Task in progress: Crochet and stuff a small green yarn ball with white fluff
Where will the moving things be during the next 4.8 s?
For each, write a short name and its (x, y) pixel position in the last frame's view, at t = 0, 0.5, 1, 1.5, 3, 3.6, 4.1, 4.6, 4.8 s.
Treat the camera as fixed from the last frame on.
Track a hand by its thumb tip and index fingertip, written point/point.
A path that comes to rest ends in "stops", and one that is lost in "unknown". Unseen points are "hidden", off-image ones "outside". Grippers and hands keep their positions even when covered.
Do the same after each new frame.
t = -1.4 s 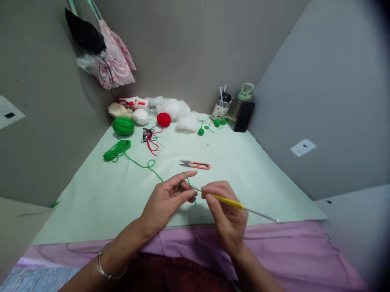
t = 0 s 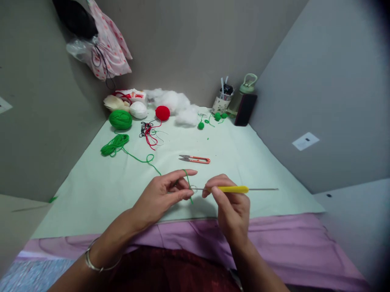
yellow-handled crochet hook: (232, 189) (225, 184) (226, 192) (233, 207) (218, 229) (226, 221) (237, 186) (241, 190) (208, 224)
small green crochet piece: (192, 190) (192, 189) (194, 185) (198, 187) (199, 191) (200, 187) (199, 189) stops
left hand: (195, 192)/(197, 174) (196, 194)/(199, 174) (194, 183)/(195, 171) (199, 186)/(202, 172) (200, 187)/(200, 171) (204, 191)/(201, 171) (197, 189)/(200, 175) stops
right hand: (215, 188)/(208, 189) (211, 185)/(204, 183) (208, 186)/(201, 181) (208, 193)/(202, 185) (206, 202)/(195, 198) (204, 199)/(200, 188) (223, 185)/(217, 186) (224, 188)/(212, 186) (201, 205)/(191, 199)

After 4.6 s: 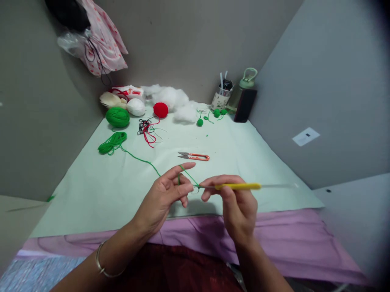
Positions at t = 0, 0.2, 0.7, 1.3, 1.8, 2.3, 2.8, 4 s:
yellow-handled crochet hook: (240, 187) (207, 221) (208, 215) (228, 190) (206, 225) (230, 206) (238, 198) (207, 223)
left hand: (196, 183)/(195, 164) (196, 184)/(195, 166) (196, 186)/(192, 163) (201, 191)/(203, 174) (197, 187)/(198, 169) (198, 188)/(195, 164) (197, 188)/(202, 174) (198, 188)/(199, 171)
right hand: (222, 185)/(211, 183) (200, 202)/(189, 197) (197, 196)/(189, 188) (211, 187)/(205, 185) (201, 205)/(189, 200) (206, 192)/(199, 186) (215, 191)/(209, 186) (202, 202)/(191, 200)

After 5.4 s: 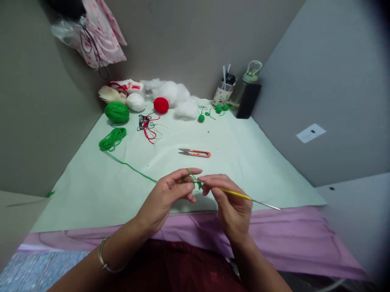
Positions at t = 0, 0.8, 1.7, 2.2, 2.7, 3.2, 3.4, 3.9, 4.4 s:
yellow-handled crochet hook: (235, 194) (238, 179) (249, 185) (212, 225) (211, 218) (242, 183) (243, 187) (237, 195) (214, 227)
left hand: (196, 184)/(202, 171) (195, 182)/(192, 187) (198, 184)/(200, 168) (200, 185)/(202, 170) (203, 186)/(200, 163) (194, 180)/(197, 169) (196, 183)/(201, 167) (204, 188)/(203, 170) (199, 183)/(197, 166)
right hand: (212, 188)/(206, 185) (225, 180)/(216, 180) (231, 184)/(221, 184) (204, 201)/(191, 200) (200, 196)/(197, 186) (229, 180)/(223, 179) (226, 183)/(219, 181) (215, 188)/(207, 185) (204, 201)/(196, 197)

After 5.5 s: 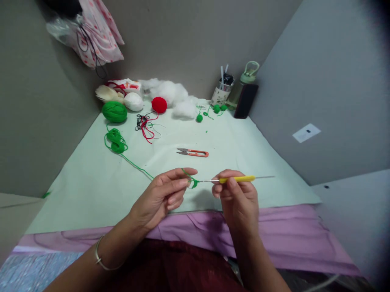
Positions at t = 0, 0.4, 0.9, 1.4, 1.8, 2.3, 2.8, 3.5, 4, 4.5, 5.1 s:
yellow-handled crochet hook: (238, 179) (239, 182) (234, 190) (234, 182) (238, 202) (246, 183) (243, 186) (238, 183) (227, 196) (230, 181) (241, 196)
small green crochet piece: (194, 183) (196, 183) (202, 186) (198, 184) (197, 188) (192, 184) (194, 187) (196, 192) (196, 190) (197, 191) (195, 186)
left hand: (191, 182)/(195, 173) (195, 185)/(201, 168) (201, 188)/(201, 169) (196, 181)/(199, 168) (201, 185)/(200, 169) (195, 182)/(195, 170) (196, 183)/(191, 160) (197, 189)/(180, 153) (198, 187)/(178, 151) (196, 184)/(186, 156) (195, 184)/(189, 162)
right hand: (228, 176)/(221, 177) (227, 179)/(220, 178) (214, 185)/(206, 183) (215, 180)/(207, 178) (211, 189)/(202, 186) (230, 180)/(223, 178) (226, 183)/(217, 182) (224, 184)/(215, 185) (204, 191)/(197, 188) (217, 181)/(208, 184) (217, 188)/(207, 187)

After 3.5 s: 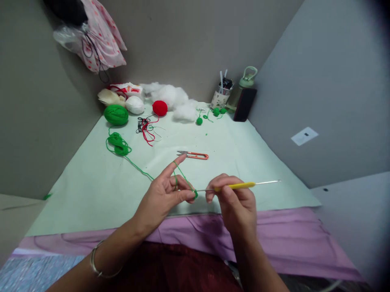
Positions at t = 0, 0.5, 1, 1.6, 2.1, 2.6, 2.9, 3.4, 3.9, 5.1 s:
yellow-handled crochet hook: (238, 186) (227, 198) (229, 183) (240, 198) (239, 203) (233, 186) (242, 202) (240, 185) (242, 199) (245, 200)
small green crochet piece: (196, 194) (196, 192) (197, 193) (195, 189) (199, 185) (201, 190) (198, 190) (199, 191) (199, 188) (195, 189)
left hand: (197, 191)/(181, 156) (198, 190)/(178, 154) (196, 186)/(186, 159) (195, 186)/(189, 164) (198, 186)/(196, 167) (200, 189)/(200, 175) (198, 187)/(196, 169) (199, 189)/(196, 166) (198, 189)/(200, 172) (195, 186)/(197, 173)
right hand: (223, 187)/(215, 187) (204, 193)/(197, 190) (216, 184)/(207, 186) (217, 191)/(207, 190) (215, 191)/(208, 185) (215, 185)/(208, 185) (215, 195)/(206, 188) (225, 187)/(216, 188) (219, 191)/(211, 186) (222, 192)/(211, 190)

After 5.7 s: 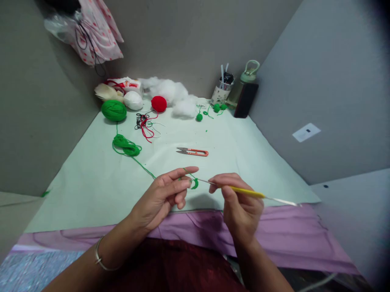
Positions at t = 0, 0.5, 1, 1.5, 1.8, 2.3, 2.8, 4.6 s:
yellow-handled crochet hook: (245, 191) (237, 184) (235, 222) (223, 220) (242, 182) (238, 181) (244, 189) (251, 165)
small green crochet piece: (195, 183) (200, 192) (197, 188) (198, 185) (192, 187) (198, 192) (194, 188) (242, 175)
right hand: (223, 185)/(215, 182) (220, 184)/(212, 185) (209, 199)/(200, 192) (204, 197)/(197, 189) (228, 179)/(220, 179) (225, 182)/(214, 182) (223, 185)/(212, 183) (248, 166)/(243, 167)

